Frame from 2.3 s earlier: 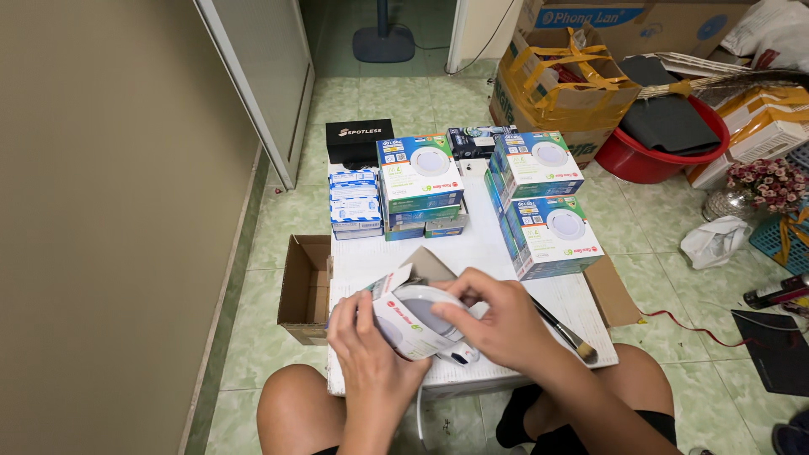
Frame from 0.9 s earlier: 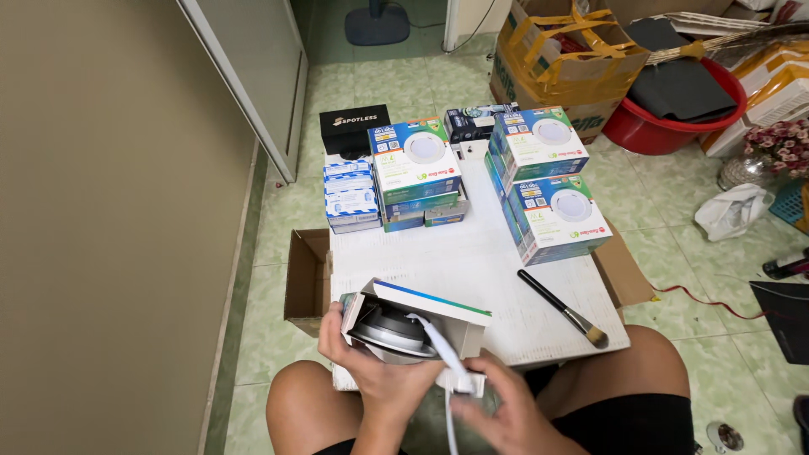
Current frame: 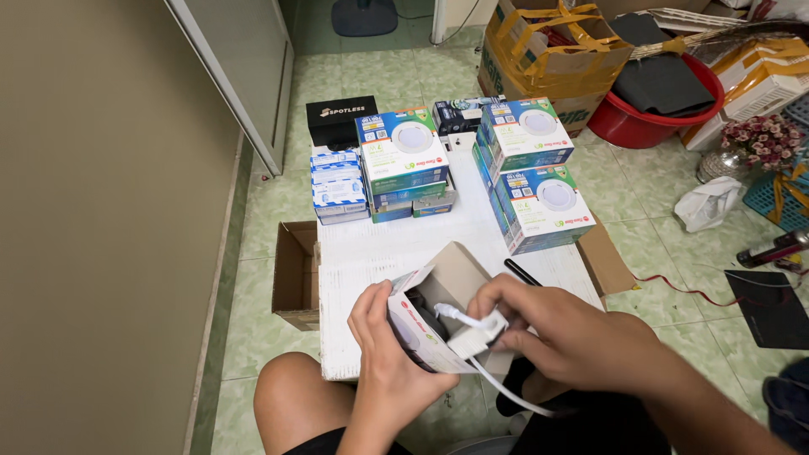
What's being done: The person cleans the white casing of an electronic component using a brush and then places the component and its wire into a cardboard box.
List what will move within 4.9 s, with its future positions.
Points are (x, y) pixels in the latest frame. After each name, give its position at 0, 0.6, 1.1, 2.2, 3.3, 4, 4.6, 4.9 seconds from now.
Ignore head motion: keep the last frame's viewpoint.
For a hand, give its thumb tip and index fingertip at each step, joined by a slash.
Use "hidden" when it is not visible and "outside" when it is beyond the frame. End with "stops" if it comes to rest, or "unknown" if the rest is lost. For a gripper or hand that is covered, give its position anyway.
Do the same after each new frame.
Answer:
small printed LED downlight carton: (440, 316) (446, 326) (454, 314) (430, 262) (435, 270) (440, 279) (424, 273) (423, 273)
round white downlight with wire: (432, 322) (439, 332) (448, 317) (429, 269) (430, 268) (439, 286) (422, 274) (413, 279)
left hand: (449, 365)/(386, 285) (455, 376)/(393, 290) (477, 357)/(405, 278) (449, 287)/(378, 239) (450, 297)/(415, 265) (452, 306)/(418, 279) (450, 302)/(413, 273) (446, 297)/(401, 258)
right hand: (498, 339)/(478, 323) (490, 363)/(486, 350) (508, 337)/(495, 339) (466, 272)/(468, 254) (468, 266)/(467, 251) (489, 283)/(488, 271) (471, 280)/(451, 268) (442, 290)/(434, 271)

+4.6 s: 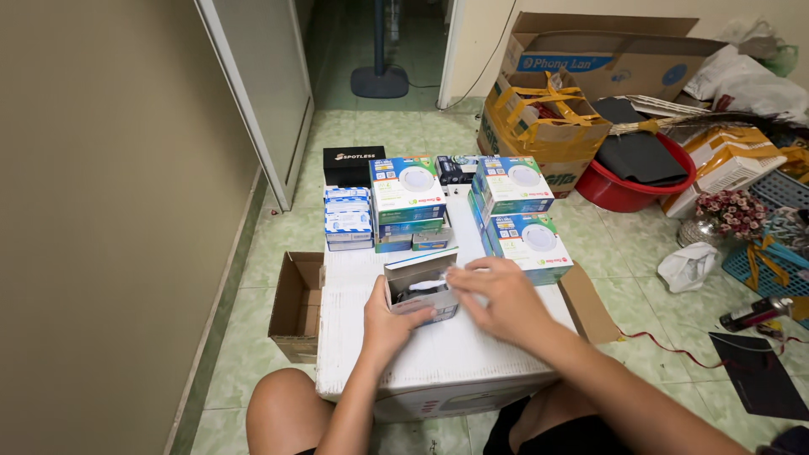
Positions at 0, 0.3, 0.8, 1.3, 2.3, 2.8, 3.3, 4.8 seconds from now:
small printed LED downlight carton: (421, 288) (420, 287) (427, 286) (427, 286) (433, 289) (435, 292) stops
left hand: (442, 315)/(411, 289) (439, 311)/(402, 275) (420, 300)/(405, 283) (418, 302)/(401, 280) (431, 283)/(428, 286) (426, 287)/(419, 282) (426, 292)/(432, 295) (431, 293)/(439, 268)
right hand: (461, 292)/(445, 281) (437, 301)/(430, 284) (444, 298)/(431, 275) (442, 280)/(433, 281) (451, 278)/(458, 279) (452, 284)/(453, 288) (458, 292)/(453, 290) (465, 288)/(451, 267)

